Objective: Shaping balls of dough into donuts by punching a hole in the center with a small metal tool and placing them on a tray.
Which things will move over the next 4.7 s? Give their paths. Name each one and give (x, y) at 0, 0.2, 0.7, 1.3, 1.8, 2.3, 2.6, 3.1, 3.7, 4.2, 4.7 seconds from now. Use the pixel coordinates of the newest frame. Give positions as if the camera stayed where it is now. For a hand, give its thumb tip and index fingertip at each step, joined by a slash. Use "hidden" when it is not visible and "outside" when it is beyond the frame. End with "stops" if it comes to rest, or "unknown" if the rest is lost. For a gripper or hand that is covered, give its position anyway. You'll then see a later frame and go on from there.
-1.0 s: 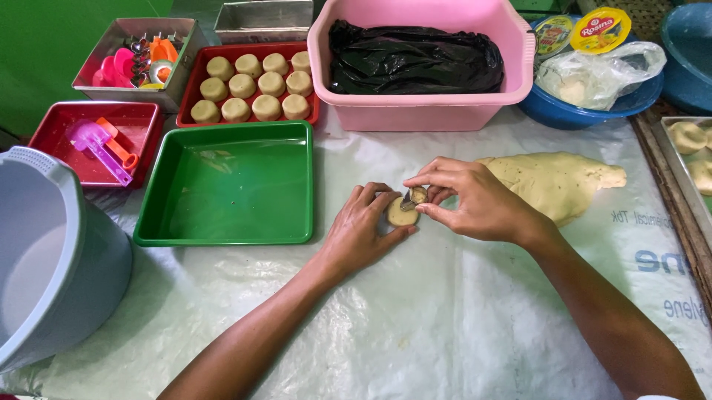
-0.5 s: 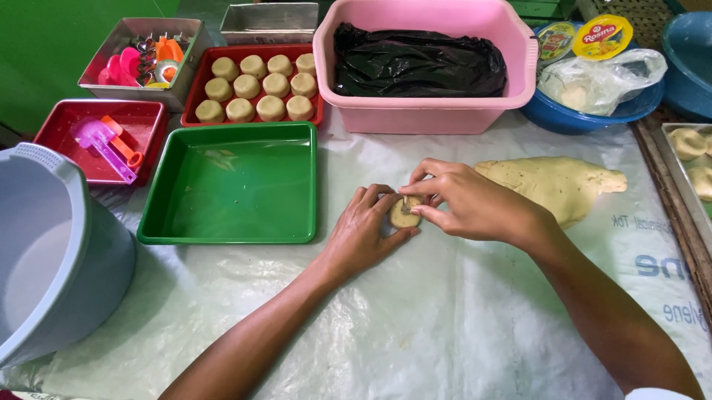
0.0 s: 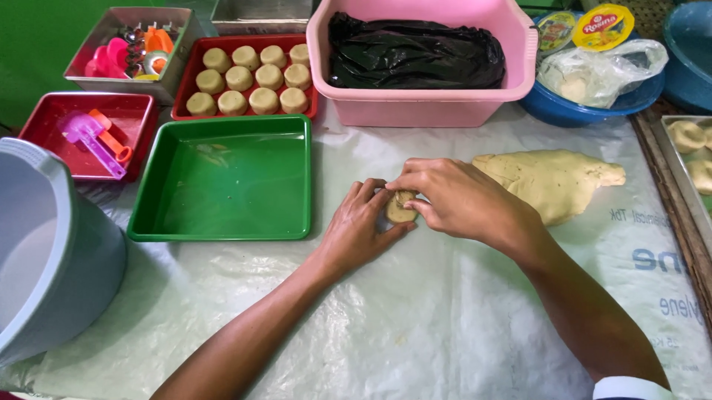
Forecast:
right hand: (410, 206)/(410, 205) (413, 203)/(411, 204) (412, 202)/(408, 205) (412, 202)/(412, 209) (418, 202)/(412, 212) (422, 204)/(409, 213) (414, 205)/(411, 209) (406, 206)/(415, 210) (396, 202)/(414, 194) (406, 207)/(411, 198) (407, 204)/(420, 194)

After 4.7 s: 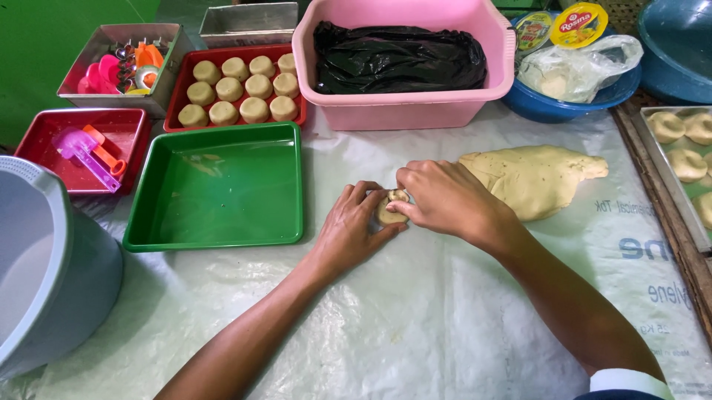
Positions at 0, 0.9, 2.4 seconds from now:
right hand: (398, 203)/(410, 193) (398, 213)/(404, 206) (405, 215)/(398, 203)

